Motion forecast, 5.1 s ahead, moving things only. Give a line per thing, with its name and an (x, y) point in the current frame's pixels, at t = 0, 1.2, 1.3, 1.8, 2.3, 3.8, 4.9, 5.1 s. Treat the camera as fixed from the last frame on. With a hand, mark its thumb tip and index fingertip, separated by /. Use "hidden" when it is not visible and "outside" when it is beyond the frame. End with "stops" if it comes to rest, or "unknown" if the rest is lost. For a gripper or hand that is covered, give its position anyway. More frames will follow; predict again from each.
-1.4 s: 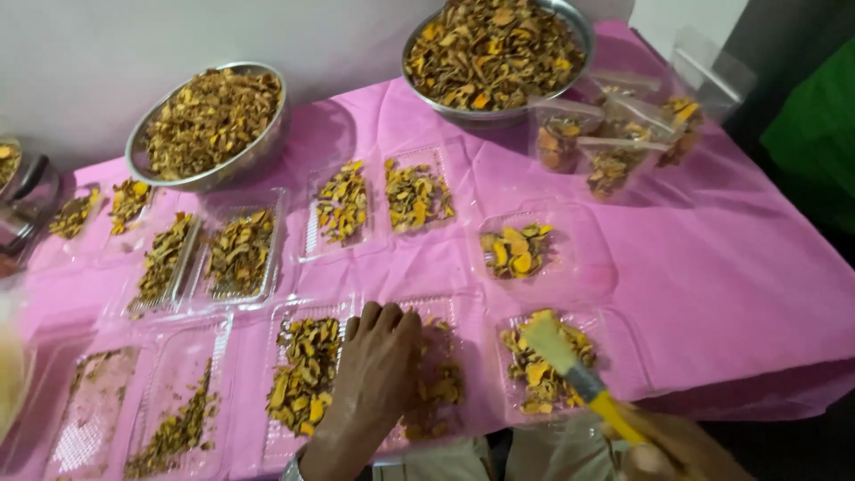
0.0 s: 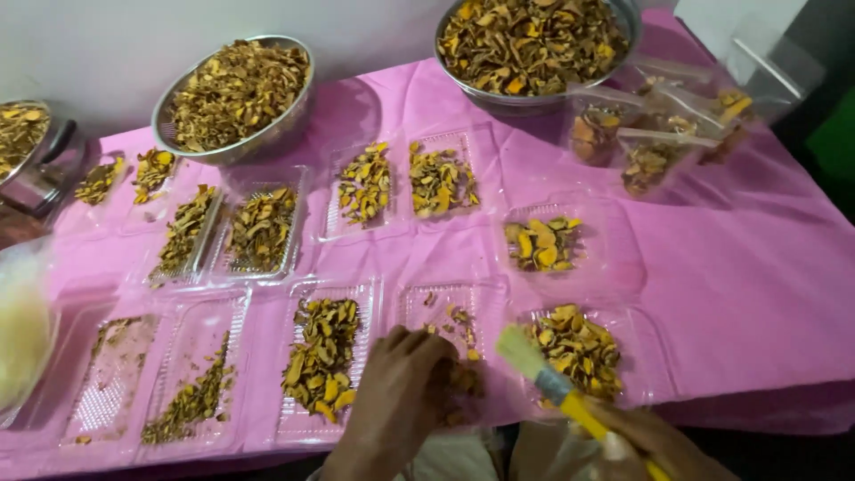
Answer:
yellow-handled paintbrush: (569, 401) (626, 401) (621, 403) (492, 412) (494, 404) (556, 387) (645, 377) (606, 381)
left hand: (448, 391)/(452, 359) (518, 266)/(520, 242) (457, 316)/(459, 304) (425, 349)/(439, 335) (427, 349)/(428, 337) (451, 398)/(451, 358) (451, 363)/(459, 342) (451, 362)/(460, 327)
right hand: (603, 461)/(583, 401) (675, 455)/(649, 407) (671, 451)/(645, 405) (527, 449)/(510, 406) (505, 457)/(498, 398) (610, 479)/(577, 396) (696, 418)/(675, 373) (655, 441)/(631, 381)

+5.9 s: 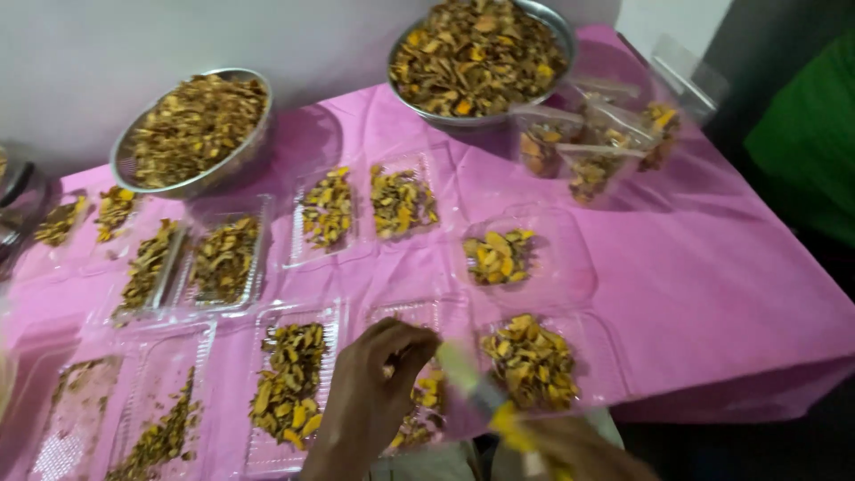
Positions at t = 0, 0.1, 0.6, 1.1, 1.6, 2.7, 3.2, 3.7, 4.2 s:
yellow-handled paintbrush: (502, 416) (515, 397) (577, 392) (475, 421) (504, 410) (501, 421) (488, 427) (577, 390) (566, 393)
dried turmeric slice: (433, 342) (453, 311) hidden hidden hidden hidden hidden hidden hidden
left hand: (427, 342)/(441, 342) (449, 305)/(460, 317) (430, 398)/(429, 377) (406, 385)/(411, 368) (421, 335)/(424, 325) (393, 396)/(397, 386) (399, 376)/(401, 373) (471, 246)/(482, 257) (408, 421)/(409, 392)
right hand: (535, 454)/(510, 425) (564, 430)/(538, 415) (619, 426)/(595, 391) (510, 446)/(491, 436) (566, 457)/(534, 399) (545, 468)/(522, 418) outside/(517, 425) (618, 440)/(597, 399) (601, 449)/(578, 394)

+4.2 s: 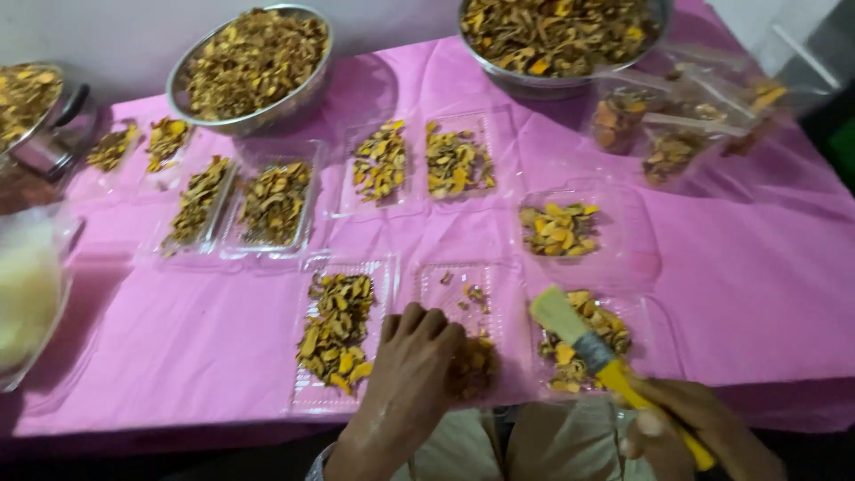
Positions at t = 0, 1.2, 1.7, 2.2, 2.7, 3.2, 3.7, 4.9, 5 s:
yellow-handled paintbrush: (611, 373) (584, 369) (573, 364) (526, 386) (664, 371) (515, 377) (559, 378) (477, 286) (473, 298)
left hand: (448, 378)/(454, 350) (451, 373)/(461, 342) (459, 375)/(462, 350) (460, 329)/(469, 323) (457, 289)/(466, 286) (440, 333)/(452, 318) (507, 281)/(505, 287) (413, 407)/(410, 373) (413, 405)/(410, 372)
right hand: (643, 431)/(623, 376) (622, 401)/(602, 365) (606, 395)/(591, 367) (582, 437)/(561, 392) (708, 405)/(680, 376) (552, 436)/(535, 387) (603, 426)/(589, 376) (482, 316)/(466, 282) (478, 324)/(463, 289)

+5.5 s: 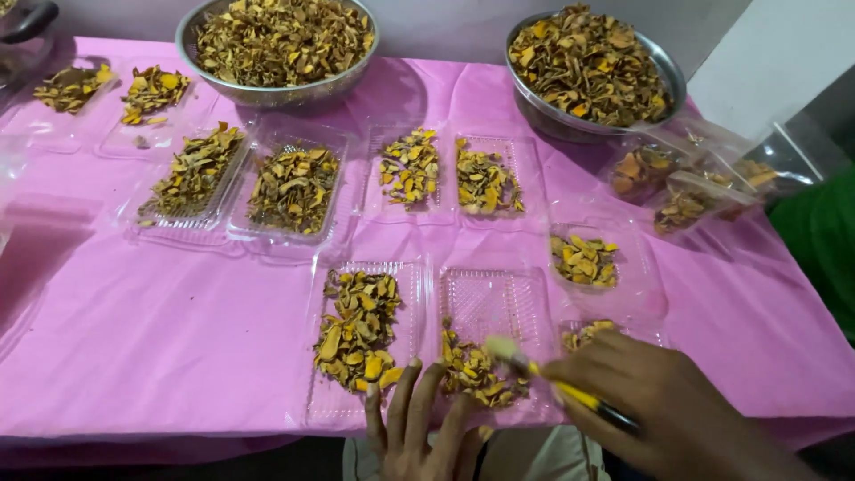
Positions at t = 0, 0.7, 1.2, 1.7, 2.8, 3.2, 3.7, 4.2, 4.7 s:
yellow-handled paintbrush: (550, 378) (517, 354) (620, 372) (604, 397) (665, 398) (614, 396) (567, 405) (559, 402) (542, 411)
left hand: (480, 425)/(470, 397) (480, 421)/(462, 393) (457, 371)/(444, 353) (432, 372)/(449, 362) (587, 280)/(594, 273) (452, 384)/(463, 367) (452, 398)/(455, 374) (471, 381)/(468, 380) (492, 347)/(496, 339)
right hand: (559, 397)/(542, 366) (525, 385)/(494, 356) (652, 425)/(624, 380) (633, 433)/(619, 402) (698, 411)/(657, 429) (652, 437)/(622, 409) (610, 458)/(589, 417) (607, 453)/(585, 413) (570, 418)/(550, 426)

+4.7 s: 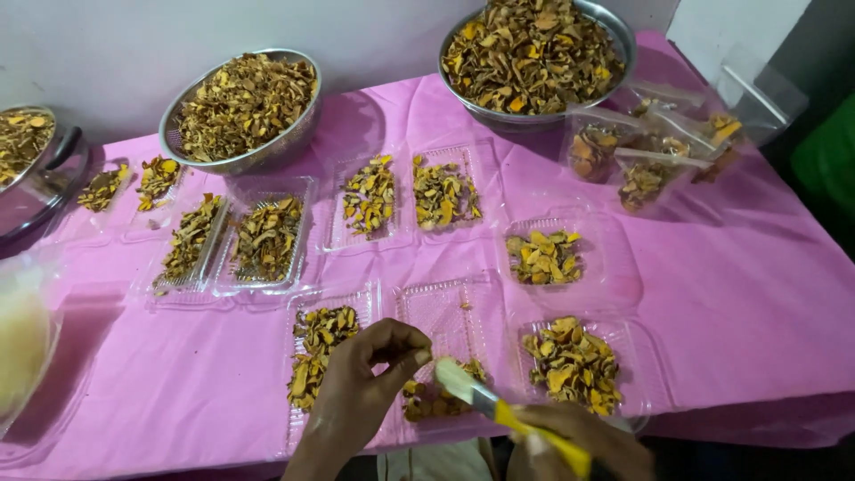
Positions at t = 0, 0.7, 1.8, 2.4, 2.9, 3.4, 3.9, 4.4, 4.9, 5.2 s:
yellow-handled paintbrush: (502, 412) (653, 396) (619, 375) (624, 383) (500, 407) (590, 396) (673, 397) (528, 404) (507, 403) (521, 413)
left hand: (424, 360)/(429, 352) (467, 305)/(464, 332) (498, 272)/(503, 292) (402, 395)/(423, 380) (423, 377)/(422, 372) (490, 282)/(489, 306) (454, 388)/(454, 367) (437, 400)/(440, 381) (428, 359)/(416, 374) (446, 341)/(436, 354)
right hand: (530, 417)/(512, 426) (691, 416)/(665, 411) (656, 421)/(626, 398) (656, 402)/(636, 411) (530, 414)/(511, 418) (620, 436)/(594, 422) (719, 435)/(701, 398) (562, 437)/(552, 396) (540, 436)/(523, 403) (554, 450)/(538, 417)

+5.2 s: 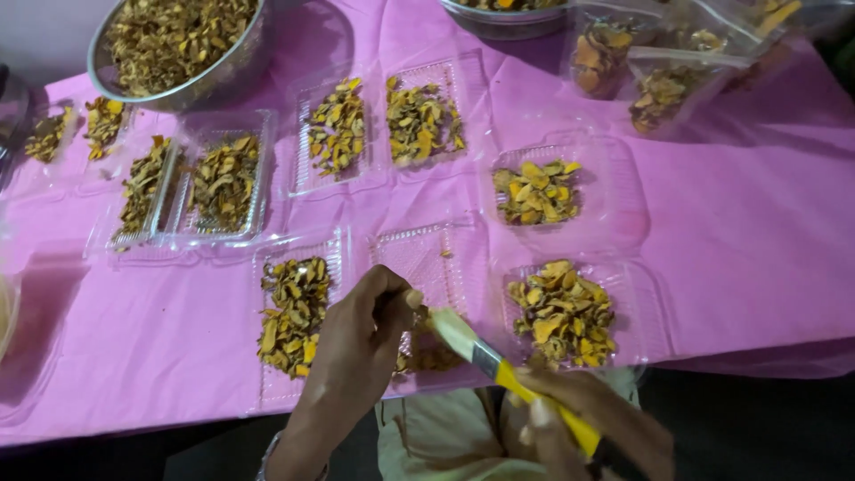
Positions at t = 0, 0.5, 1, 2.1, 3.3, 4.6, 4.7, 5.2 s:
yellow-handled paintbrush: (504, 373) (667, 355) (640, 349) (660, 356) (405, 357) (524, 380) (505, 386) (688, 358)
dried turmeric slice: hidden hidden hidden hidden hidden (420, 324) (433, 306) hidden
left hand: (421, 298)/(410, 312) (517, 197)/(517, 219) (413, 348)/(424, 332) (502, 197)/(507, 202) (376, 405)/(363, 367) (416, 318)/(414, 327) (438, 299)/(432, 311) (453, 256)/(448, 292)
right hand: (539, 411)/(523, 377) (711, 426)/(692, 358) (691, 391)/(651, 361) (711, 393)/(685, 362) (424, 396)/(394, 363) (551, 419)/(525, 397) (554, 399)/(532, 402) (743, 396)/(723, 362)

